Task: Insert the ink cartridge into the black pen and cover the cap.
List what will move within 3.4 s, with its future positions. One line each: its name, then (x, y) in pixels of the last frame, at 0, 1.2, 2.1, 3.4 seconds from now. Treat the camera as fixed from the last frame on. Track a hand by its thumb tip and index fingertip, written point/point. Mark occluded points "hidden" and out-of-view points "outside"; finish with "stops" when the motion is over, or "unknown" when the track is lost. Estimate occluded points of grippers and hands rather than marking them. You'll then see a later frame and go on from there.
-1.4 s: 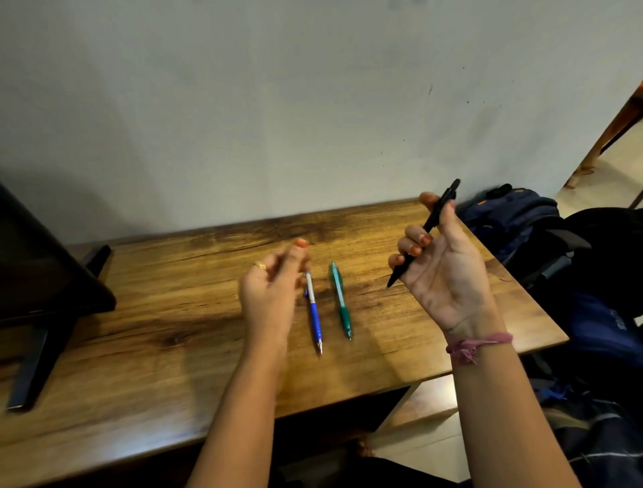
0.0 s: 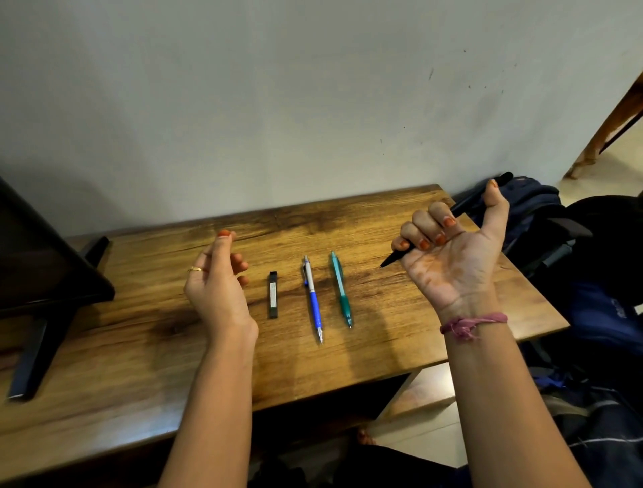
right hand: (489, 184)/(451, 227) (476, 184)/(447, 229) stops

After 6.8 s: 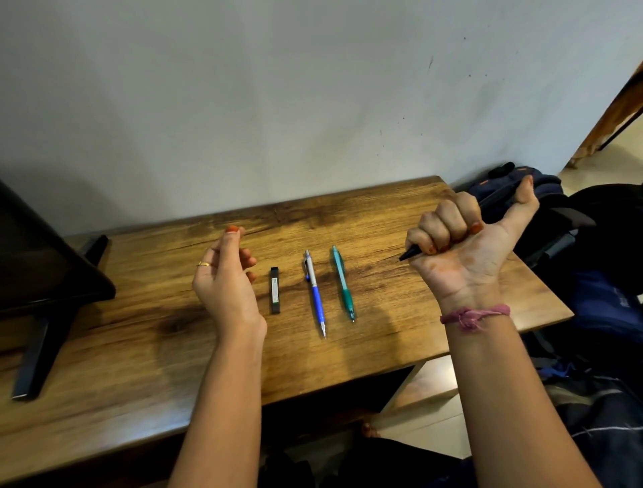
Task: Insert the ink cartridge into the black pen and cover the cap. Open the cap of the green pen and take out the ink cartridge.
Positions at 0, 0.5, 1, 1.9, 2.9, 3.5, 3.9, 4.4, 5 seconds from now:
black pen: hidden (437, 224) (394, 243) (381, 277) stops
green pen: (344, 283) (344, 283) (344, 283) (344, 283) (343, 256) (350, 241) (365, 248) (371, 247) (349, 253)
small green pen cap: (335, 249) (335, 249) (335, 249) (335, 249) (340, 209) (350, 186) (370, 192) (382, 190) hidden
left hand: (233, 231)/(239, 231) (231, 232)/(237, 231) (223, 232)/(229, 232) (226, 232)/(230, 235) (264, 226)/(270, 233) (357, 267)/(350, 253) (370, 275)/(363, 266) (373, 277)/(366, 266) (354, 274)/(346, 262)

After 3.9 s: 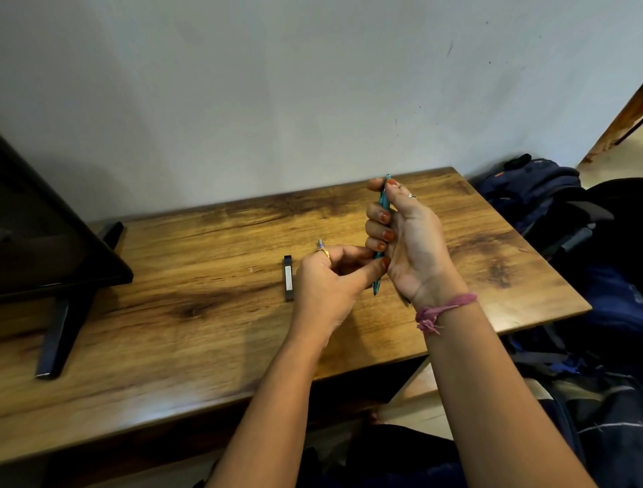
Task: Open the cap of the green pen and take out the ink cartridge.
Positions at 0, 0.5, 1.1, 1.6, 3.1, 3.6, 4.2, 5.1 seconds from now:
green pen: (382, 235) (388, 234) (365, 240) (353, 236) (382, 246) (346, 234) (346, 234) (365, 273)
small green pen cap: (388, 178) (400, 176) hidden hidden hidden (374, 261) (374, 261) hidden
tiny white pen plug: hidden hidden (368, 189) (348, 186) hidden hidden (381, 272) hidden
left hand: (386, 263)/(378, 254) (388, 265)/(381, 254) (369, 262)/(361, 250) (357, 252)/(348, 244) (379, 271)/(375, 257) (353, 252)/(342, 244) (353, 251)/(342, 244) (267, 237)/(263, 228)
right hand: (385, 186)/(370, 188) (395, 182)/(383, 184) (406, 200)/(399, 191) (379, 249)/(376, 246) (397, 185)/(384, 179) (382, 265)/(389, 260) (383, 241)/(388, 243) (359, 275)/(366, 271)

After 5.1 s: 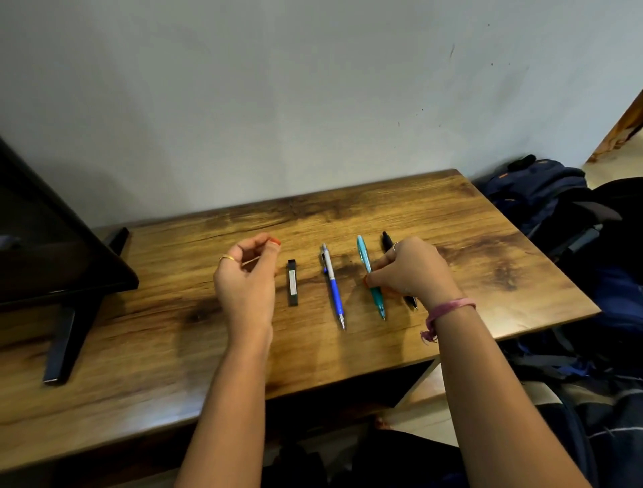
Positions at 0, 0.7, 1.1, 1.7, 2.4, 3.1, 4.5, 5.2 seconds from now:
small refill case with white label: (292, 283) (293, 277) (304, 260) (291, 255) (281, 242) (318, 246) (324, 248) (321, 244)
black refill case cap: (291, 263) (298, 264) (321, 241) (338, 212) (311, 304) stops
left hand: (272, 241)/(268, 232) (300, 273)/(289, 271) (318, 260)/(311, 245) (307, 256)/(299, 245) (288, 246)/(287, 232) (313, 250)/(315, 228) (316, 251)/(320, 228) (326, 249)/(319, 227)
right hand: (363, 279)/(371, 275) (351, 249)/(351, 255) (323, 236)/(321, 228) (340, 213)/(335, 210) (310, 277)/(302, 275) (343, 254)/(334, 243) (347, 252)/(340, 242) (351, 220)/(351, 207)

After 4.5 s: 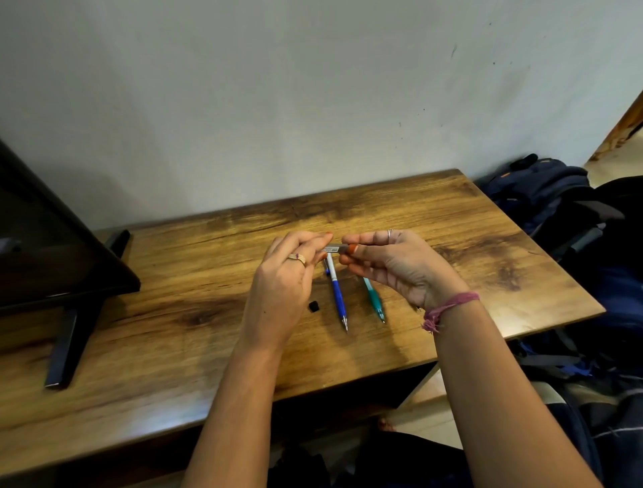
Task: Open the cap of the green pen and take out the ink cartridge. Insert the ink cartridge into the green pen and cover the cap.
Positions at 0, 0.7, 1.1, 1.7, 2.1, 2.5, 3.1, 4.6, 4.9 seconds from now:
green pen: (371, 289) (371, 289) (371, 289) (371, 289) (371, 289) (363, 270) (384, 242) (390, 231) (390, 233)
small refill case with white label: (328, 250) (324, 246) (327, 241) (301, 262) (298, 280) (305, 282) stops
thin dark refill: hidden hidden (352, 214) (389, 195) (383, 202) (394, 202) (429, 182) (435, 169) hidden
left hand: (319, 253)/(323, 229) (329, 250)/(321, 228) (337, 248)/(326, 229) (307, 265)/(298, 254) (306, 274)/(294, 267) (387, 284)/(365, 285) (389, 260)/(374, 242) (384, 251)/(377, 235) (385, 253)/(379, 237)
right hand: (350, 253)/(343, 243) (353, 221)/(354, 208) (357, 205)/(369, 193) (396, 187)/(408, 180) (397, 190)/(410, 181) (412, 188)/(426, 181) (450, 158)/(473, 153) (456, 138)/(468, 120) (422, 173)/(425, 146)

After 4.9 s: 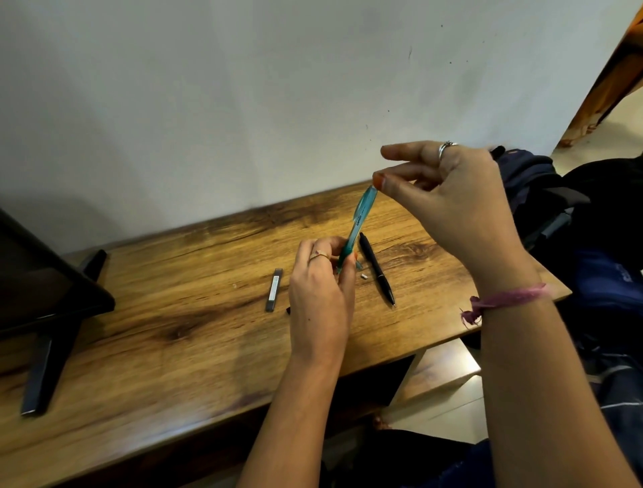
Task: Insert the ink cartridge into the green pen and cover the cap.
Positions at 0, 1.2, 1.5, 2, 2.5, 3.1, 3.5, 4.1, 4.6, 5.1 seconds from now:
green pen: (354, 233) (334, 245) (335, 248) (339, 282) (341, 284) (340, 286) (330, 282) stops
small refill case with white label: (274, 290) (274, 290) (274, 290) (274, 290) (274, 290) (274, 290) (270, 286) (280, 259) (286, 258) (287, 261)
black refill case cap: (288, 310) (288, 310) (288, 310) (288, 310) (288, 310) (288, 310) (296, 283) (308, 238) (308, 234) (310, 240)
left hand: (353, 253)/(347, 238) (351, 261)/(339, 246) (353, 261)/(341, 249) (264, 254)/(268, 246) (267, 254)/(270, 247) (259, 255)/(261, 248) (259, 263)/(258, 259) (289, 264)/(285, 250) (294, 266)/(291, 251) (296, 267)/(293, 252)
right hand: (376, 174)/(378, 148) (343, 242)/(347, 234) (341, 254)/(346, 249) (341, 281)/(351, 275) (344, 275)/(351, 274) (338, 264)/(345, 255) (292, 299)/(291, 293) (313, 236)/(309, 230) (314, 233)/(310, 225) (318, 240)/(310, 231)

